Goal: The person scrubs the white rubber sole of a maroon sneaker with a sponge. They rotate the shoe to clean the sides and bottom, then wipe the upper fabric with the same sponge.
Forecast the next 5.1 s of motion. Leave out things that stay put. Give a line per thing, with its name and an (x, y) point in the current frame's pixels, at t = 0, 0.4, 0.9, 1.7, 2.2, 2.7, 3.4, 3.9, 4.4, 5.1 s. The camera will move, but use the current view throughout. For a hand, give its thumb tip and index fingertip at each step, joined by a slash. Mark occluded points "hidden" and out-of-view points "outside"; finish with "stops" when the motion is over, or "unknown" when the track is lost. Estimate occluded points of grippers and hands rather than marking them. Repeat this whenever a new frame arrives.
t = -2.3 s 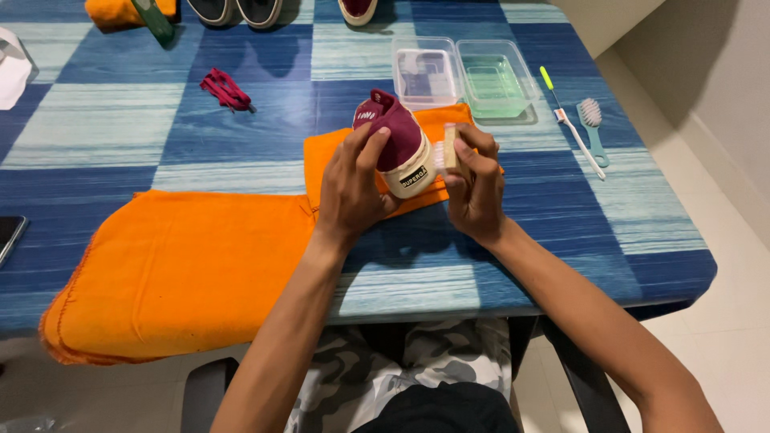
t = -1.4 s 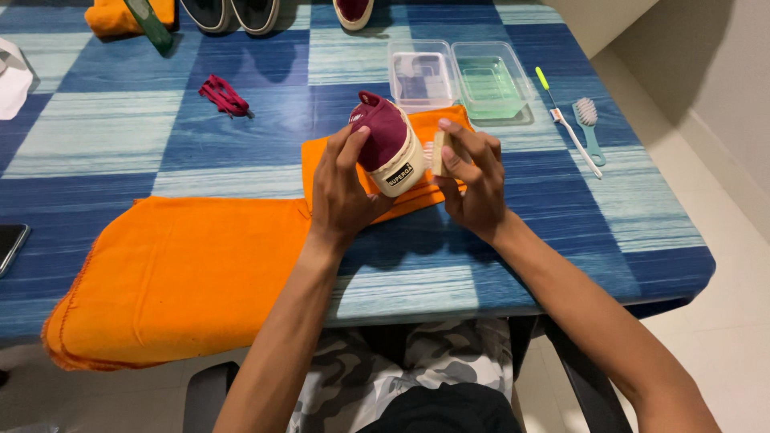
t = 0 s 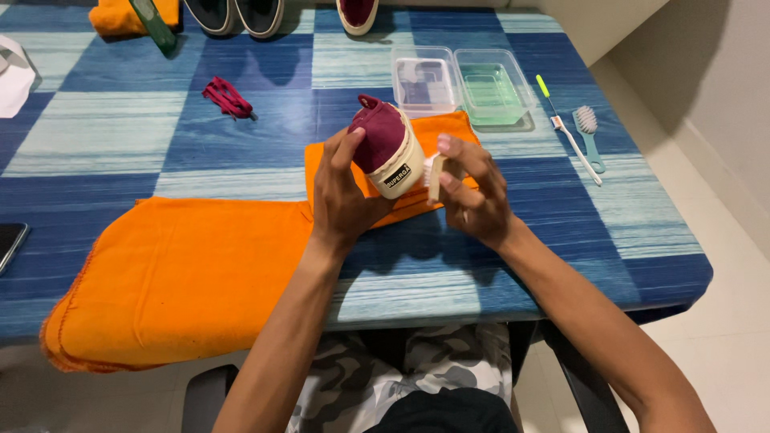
maroon sneaker: (386, 147) (387, 147) (397, 156) (400, 160) (397, 159) (396, 159) (387, 151) (392, 151) (407, 153) (428, 173)
wooden scrub brush: (433, 177) (434, 176) (442, 168) (441, 163) (433, 186) (439, 178) (466, 150) (456, 140) (472, 140) (453, 143)
left hand: (409, 172)/(357, 127) (412, 171)/(359, 128) (420, 184)/(389, 142) (404, 182)/(404, 150) (399, 186)/(404, 152) (400, 185)/(403, 151) (399, 176)/(320, 117) (378, 138)/(325, 117) (397, 185)/(359, 122) (415, 198)/(401, 154)
right hand: (427, 199)/(436, 180) (429, 200)/(439, 175) (448, 199)/(444, 164) (441, 193)/(440, 153) (430, 215)/(432, 185) (441, 206)/(441, 175) (467, 177)/(475, 141) (437, 149)/(452, 124) (464, 138)/(466, 113) (438, 155)/(443, 132)

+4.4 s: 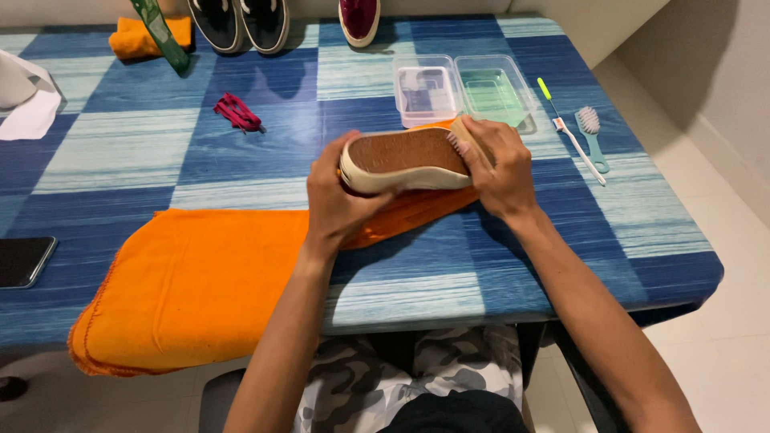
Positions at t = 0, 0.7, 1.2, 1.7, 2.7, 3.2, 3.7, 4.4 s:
maroon sneaker: (407, 160) (428, 179) (427, 180) (427, 179) (446, 169) (441, 173) (430, 182) (437, 169)
wooden scrub brush: (470, 144) (450, 148) (443, 153) (434, 159) (411, 199) (426, 174) (436, 163) (423, 198)
left hand: (398, 191)/(360, 132) (416, 203)/(401, 161) (417, 199)/(403, 164) (417, 200)/(401, 164) (405, 192)/(401, 165) (413, 192)/(408, 167) (421, 197)/(408, 165) (411, 201)/(396, 166)
right hand: (462, 143)/(464, 119) (437, 161)/(440, 138) (433, 169)/(433, 145) (422, 174)/(423, 152) (405, 215)/(395, 202) (414, 192)/(410, 171) (424, 179)/(427, 157) (414, 215)/(406, 199)

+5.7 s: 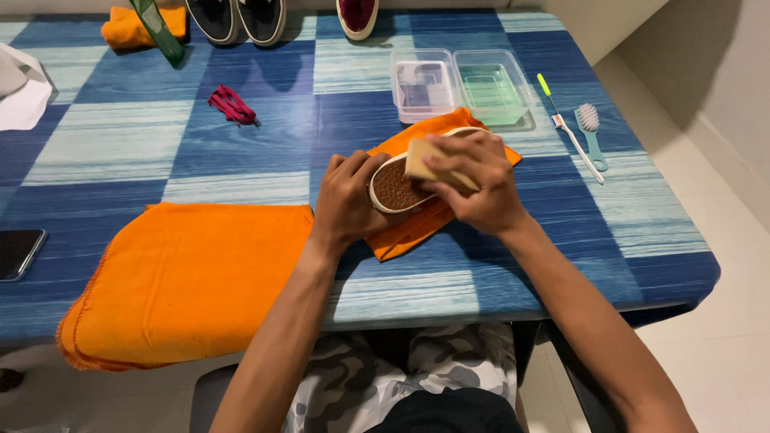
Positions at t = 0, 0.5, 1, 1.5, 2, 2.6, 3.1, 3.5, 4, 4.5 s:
maroon sneaker: (421, 176) (421, 174) (418, 173) (424, 168) (429, 176) (426, 174) (431, 171) (439, 164) stops
wooden scrub brush: (436, 165) (444, 157) (446, 160) (444, 181) (463, 153) (452, 162) (496, 142) (414, 190) (420, 186) (427, 191)
left hand: (407, 203)/(393, 162) (407, 200)/(394, 161) (411, 208)/(394, 159) (408, 205)/(391, 159) (417, 216)/(395, 151) (416, 213)/(398, 155) (412, 214)/(398, 156) (408, 213)/(397, 157) (412, 212)/(395, 156) (413, 208)/(393, 155)
right hand: (429, 181)/(425, 164) (434, 176)/(435, 157) (440, 176)/(435, 167) (433, 202)/(435, 186) (447, 159)/(455, 143) (437, 167)/(444, 155) (483, 147)/(495, 135) (404, 205)/(403, 188) (408, 201)/(408, 186) (414, 209)/(412, 193)

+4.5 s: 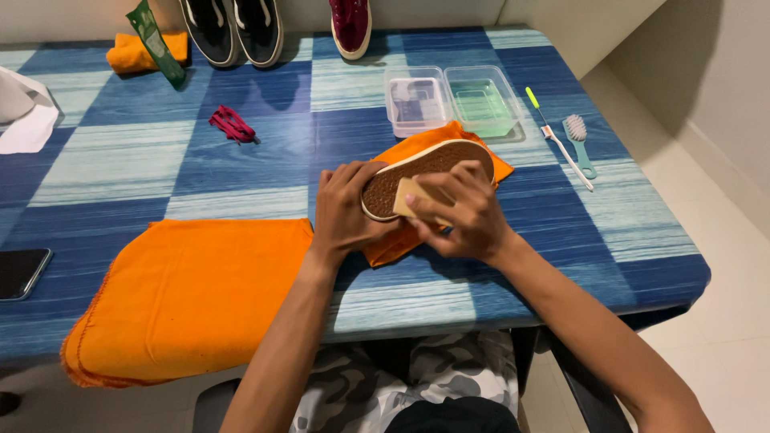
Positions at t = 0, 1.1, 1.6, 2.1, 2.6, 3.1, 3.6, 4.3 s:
maroon sneaker: (427, 176) (409, 182) (412, 177) (409, 185) (405, 183) (405, 179) (410, 183) (407, 177)
wooden scrub brush: (421, 202) (448, 165) (414, 188) (433, 164) (433, 169) (432, 194) (454, 154) (424, 188)
left hand: (408, 218)/(388, 168) (380, 221)/(371, 160) (390, 214)/(383, 166) (395, 212)/(384, 165) (398, 212)/(381, 162) (393, 212)/(382, 162) (381, 206)/(384, 159) (390, 196)/(389, 158)
right hand: (409, 219)/(407, 204) (432, 172)/(440, 155) (408, 200)/(406, 195) (426, 173)/(423, 169) (428, 184)/(426, 176) (426, 207)/(426, 200) (440, 165)/(446, 146) (418, 199)/(416, 195)

